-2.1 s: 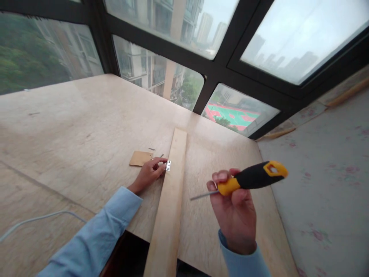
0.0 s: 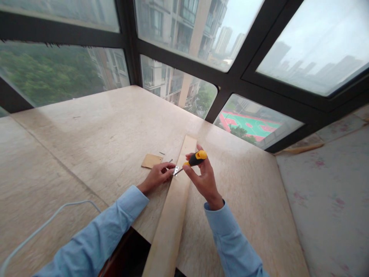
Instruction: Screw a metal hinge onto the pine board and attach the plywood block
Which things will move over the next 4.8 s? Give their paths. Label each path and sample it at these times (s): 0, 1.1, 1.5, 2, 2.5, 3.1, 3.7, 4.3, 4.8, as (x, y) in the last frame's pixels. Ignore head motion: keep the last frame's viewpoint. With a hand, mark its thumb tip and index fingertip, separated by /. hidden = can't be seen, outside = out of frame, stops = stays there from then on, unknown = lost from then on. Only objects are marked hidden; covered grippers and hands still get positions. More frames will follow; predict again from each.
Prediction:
yellow and black screwdriver: (194, 160) (190, 161) (190, 161) (191, 160) (190, 159) (189, 159) (189, 158) (188, 161) (186, 159)
right hand: (185, 166)/(197, 145) (180, 167)/(187, 155) (181, 169)/(190, 150) (180, 167)/(193, 149) (179, 168)/(189, 152) (179, 167)/(185, 161) (179, 167)/(181, 158) (178, 167)/(180, 165) (177, 168)/(175, 163)

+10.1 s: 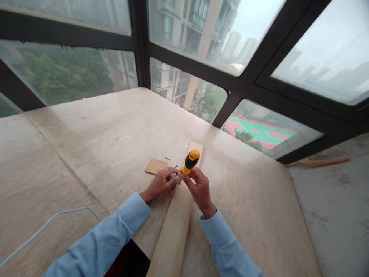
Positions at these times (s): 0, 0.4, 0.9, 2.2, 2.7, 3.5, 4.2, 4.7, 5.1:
yellow and black screwdriver: (190, 162) (189, 163) (194, 165) (187, 166) (203, 156) (219, 186) (226, 200) stops
left hand: (178, 177)/(181, 174) (178, 184)/(183, 179) (179, 183)/(183, 181) (179, 183)/(180, 183) (180, 184)/(183, 182) (179, 183)/(184, 176) (176, 176)/(185, 173) (183, 173)/(179, 175) (182, 174)/(184, 174)
right hand: (182, 176)/(183, 168) (184, 175)/(182, 171) (185, 177)/(183, 172) (182, 175)/(182, 171) (197, 169)/(198, 162) (219, 195)/(221, 192) (227, 209)/(228, 205) stops

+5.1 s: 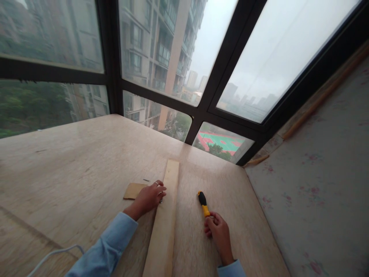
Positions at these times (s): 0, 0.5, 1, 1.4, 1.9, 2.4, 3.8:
left hand: (163, 192)/(165, 192) (163, 190)/(161, 192) (152, 176)/(153, 179) (158, 184)/(152, 191) (159, 202)/(161, 202) (162, 198)/(159, 201) (163, 200)/(160, 201)

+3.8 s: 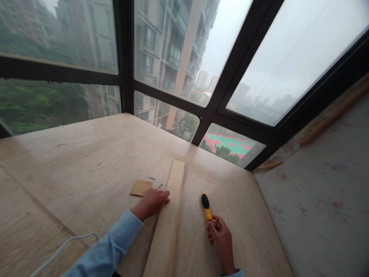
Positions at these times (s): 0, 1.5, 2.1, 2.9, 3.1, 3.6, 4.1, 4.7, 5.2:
left hand: (167, 199)/(164, 200) (164, 200)/(163, 203) (166, 198)/(163, 201) (171, 201)/(164, 202) (164, 202)/(163, 200) (165, 199)/(163, 201) (166, 188)/(161, 193) (157, 172)/(152, 183) (151, 171)/(146, 182)

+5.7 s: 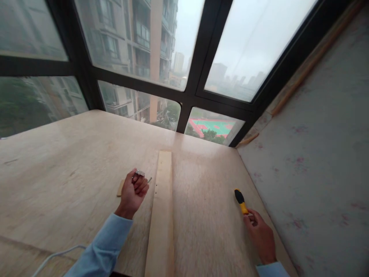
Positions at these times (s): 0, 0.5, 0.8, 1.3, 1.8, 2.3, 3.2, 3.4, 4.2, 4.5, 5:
yellow and black screwdriver: (242, 205) (256, 213) (257, 213) (257, 217) stops
small metal hinge: (140, 174) (149, 176) (152, 177) (180, 204) (187, 209) (185, 211) (185, 206) (189, 205) (192, 217) stops
left hand: (138, 169)/(133, 181) (148, 172)/(142, 185) (153, 173)/(145, 186) (184, 195)/(171, 208) (188, 198)/(181, 213) (188, 202)/(186, 215) (186, 200)/(180, 212) (178, 188)/(172, 202) (133, 179)/(130, 171) (117, 180)/(113, 174) (117, 179)/(112, 174)
right hand: (244, 215)/(245, 210) (258, 222)/(256, 217) (256, 225)/(256, 215) (179, 219)/(183, 195) (182, 216)/(180, 205) (183, 214)/(179, 203) (190, 209)/(186, 201) (193, 209)/(189, 201) (196, 217)/(193, 210) stops

